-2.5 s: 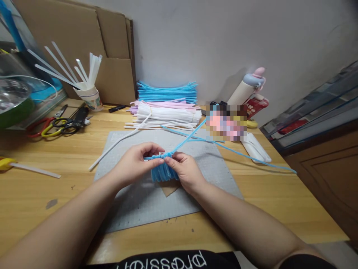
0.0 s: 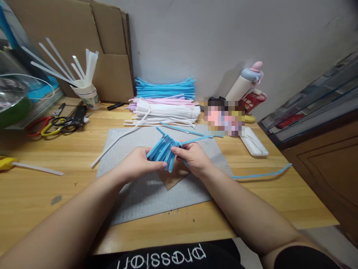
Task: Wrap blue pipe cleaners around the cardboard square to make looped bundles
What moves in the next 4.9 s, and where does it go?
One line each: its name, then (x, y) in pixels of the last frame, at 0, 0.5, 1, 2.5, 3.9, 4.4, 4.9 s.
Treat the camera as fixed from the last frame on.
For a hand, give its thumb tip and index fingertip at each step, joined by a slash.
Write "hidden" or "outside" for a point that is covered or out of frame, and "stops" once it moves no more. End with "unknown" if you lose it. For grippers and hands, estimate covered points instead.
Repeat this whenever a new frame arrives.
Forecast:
looped blue pipe cleaner bundle: (164, 152) (163, 152) (158, 163) (160, 163) (159, 159) (160, 159) (160, 163)
left hand: (167, 166)/(162, 167) (166, 165)/(162, 168) (166, 150)/(161, 151) (168, 152)/(164, 148) (168, 155)/(164, 154) stops
right hand: (170, 149)/(173, 152) (170, 149)/(174, 154) (163, 159)/(166, 157) (166, 155)/(169, 156) stops

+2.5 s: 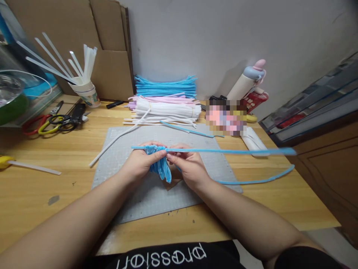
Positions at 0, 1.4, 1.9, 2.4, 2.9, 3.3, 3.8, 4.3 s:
looped blue pipe cleaner bundle: (160, 164) (159, 159) (159, 159) (160, 163) (156, 169) (151, 162) stops
left hand: (168, 152)/(163, 148) (168, 155)/(164, 155) (167, 155)/(163, 153) (167, 154)/(164, 152) (168, 157)/(165, 156) (160, 151)/(157, 150) (167, 163)/(165, 164) (167, 162)/(166, 163)
right hand: (166, 155)/(169, 156) (168, 158)/(170, 157) (167, 155)/(168, 154) (167, 156)/(169, 155) (170, 158)/(167, 159) (171, 162)/(179, 170) (175, 160)/(175, 164) (167, 162)/(168, 168)

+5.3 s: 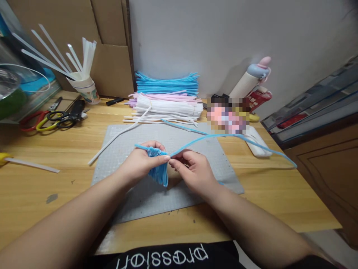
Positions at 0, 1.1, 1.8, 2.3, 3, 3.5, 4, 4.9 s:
looped blue pipe cleaner bundle: (159, 167) (160, 170) (152, 159) (151, 159) (158, 167) (159, 166) (157, 163) (147, 156)
small brown cardboard square: (173, 174) (173, 174) (173, 174) (173, 174) (173, 174) (173, 174) (181, 167) (170, 160)
left hand: (173, 158)/(165, 156) (172, 160)/(167, 156) (159, 143)/(157, 142) (160, 142)/(157, 141) (169, 150)/(168, 153) (169, 151)/(170, 152) (168, 149)/(164, 149) (160, 138)/(162, 144)
right hand: (171, 160)/(170, 164) (172, 158)/(169, 157) (161, 171)/(162, 172) (155, 169)/(158, 177) (152, 176)/(149, 176) (179, 175)/(172, 156) (182, 163)/(183, 160) (178, 149)/(182, 147)

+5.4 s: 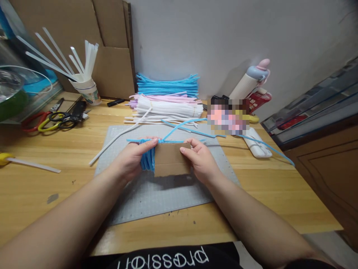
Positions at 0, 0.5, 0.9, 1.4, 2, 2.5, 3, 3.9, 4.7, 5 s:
right hand: (180, 148)/(185, 146) (178, 150)/(176, 147) (181, 150)/(178, 147) (179, 150)/(176, 148) (180, 148)/(176, 145) (185, 145)/(183, 142) (184, 147)/(182, 145) (181, 146)/(181, 145) (180, 146)/(176, 143) (179, 146)/(178, 141)

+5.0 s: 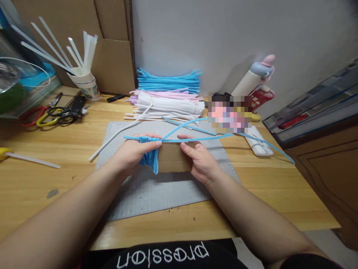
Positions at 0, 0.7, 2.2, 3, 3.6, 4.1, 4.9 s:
looped blue pipe cleaner bundle: (150, 156) (152, 156) (154, 156) (153, 156) (151, 152) (153, 150) (137, 141)
small brown cardboard square: (175, 157) (176, 157) (177, 157) (175, 161) (176, 145) (176, 143) (162, 129)
left hand: (164, 143)/(160, 139) (166, 147)/(165, 145) (166, 144)/(164, 145) (165, 148)/(163, 150) (160, 141)/(152, 151) (162, 141)/(150, 154) (144, 125)/(142, 124)
right hand: (181, 143)/(179, 138) (183, 141)/(181, 140) (183, 141)/(182, 140) (179, 140)/(174, 131) (166, 149)/(166, 158) (163, 152)/(165, 157) (157, 157)/(158, 166)

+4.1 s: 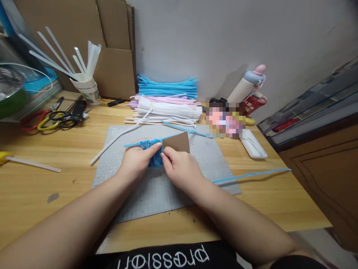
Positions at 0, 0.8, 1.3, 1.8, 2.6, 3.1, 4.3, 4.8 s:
looped blue pipe cleaner bundle: (154, 153) (139, 145) (140, 145) (153, 170) (155, 167) (152, 165) (148, 155) (146, 151)
small brown cardboard square: (176, 146) (163, 133) (165, 134) (180, 189) (174, 187) (173, 176) (173, 149) (171, 143)
left hand: (163, 145)/(151, 157) (147, 129)/(144, 129) (147, 130)/(145, 129) (168, 163)/(162, 164) (167, 171)/(165, 169) (165, 161)/(159, 163) (157, 142)/(150, 148) (154, 136)/(152, 135)
right hand: (164, 155)/(165, 160) (159, 160)/(159, 169) (158, 161)/(159, 170) (170, 162)/(169, 169) (172, 173)/(177, 172) (171, 162)/(174, 161) (165, 165)/(166, 170) (161, 167)/(161, 174)

